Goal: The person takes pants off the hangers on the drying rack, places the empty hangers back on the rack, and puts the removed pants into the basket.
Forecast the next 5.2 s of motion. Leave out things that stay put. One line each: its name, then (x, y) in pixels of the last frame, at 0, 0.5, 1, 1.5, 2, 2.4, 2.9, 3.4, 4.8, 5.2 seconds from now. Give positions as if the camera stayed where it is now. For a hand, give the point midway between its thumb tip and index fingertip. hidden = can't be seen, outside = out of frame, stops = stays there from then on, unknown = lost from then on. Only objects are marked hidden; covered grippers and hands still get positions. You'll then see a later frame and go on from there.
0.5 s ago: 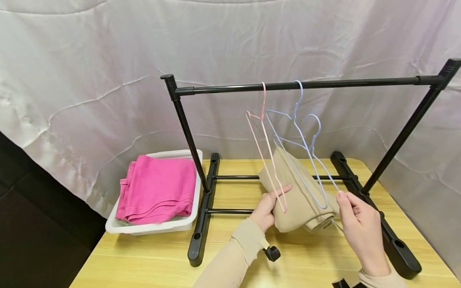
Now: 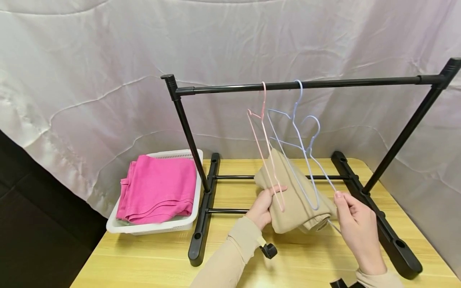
beige folded pants: (294, 194) (288, 195) (282, 198) (270, 191) (260, 185) (259, 183) (252, 185) (248, 185) (220, 188) (208, 189)
light blue wire hanger: (305, 171) (302, 173) (301, 173) (296, 173) (294, 174) (294, 175) (292, 176) (289, 176) (302, 177) (304, 177)
left hand: (288, 187) (283, 188) (274, 189) (268, 180) (260, 175) (256, 174) (246, 176) (240, 176) (222, 180) (210, 183)
right hand: (338, 203) (331, 200) (329, 195) (329, 202) (321, 196) (322, 197) (320, 197) (318, 198) (325, 205) (328, 205)

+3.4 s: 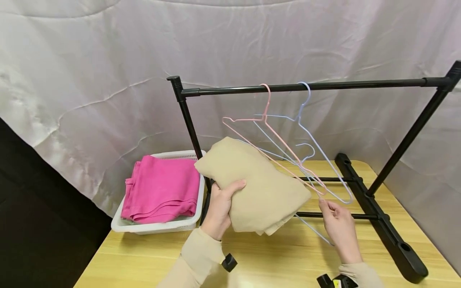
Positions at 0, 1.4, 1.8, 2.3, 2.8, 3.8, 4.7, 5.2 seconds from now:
beige folded pants: (252, 186) (225, 188) (214, 189) (197, 185) (187, 184) (169, 175) (151, 170) (150, 161)
light blue wire hanger: (292, 178) (306, 179) (308, 178) (311, 179) (311, 178) (313, 178) (320, 177) (323, 176)
left hand: (244, 177) (226, 181) (214, 184) (192, 183) (176, 182) (148, 164) (125, 161) (132, 149)
right hand: (322, 200) (328, 207) (332, 207) (334, 205) (336, 207) (334, 205) (340, 206) (342, 206)

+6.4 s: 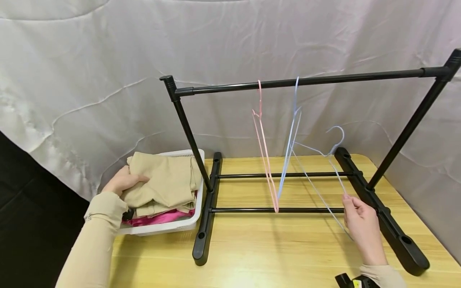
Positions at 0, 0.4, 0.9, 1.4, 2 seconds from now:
light blue wire hanger: (324, 173) (324, 172) (323, 172) (333, 167) (337, 163)
left hand: (146, 176) (141, 170) (144, 158) (168, 129) (187, 113)
right hand: (346, 205) (345, 205) (344, 203) (353, 199) (359, 195)

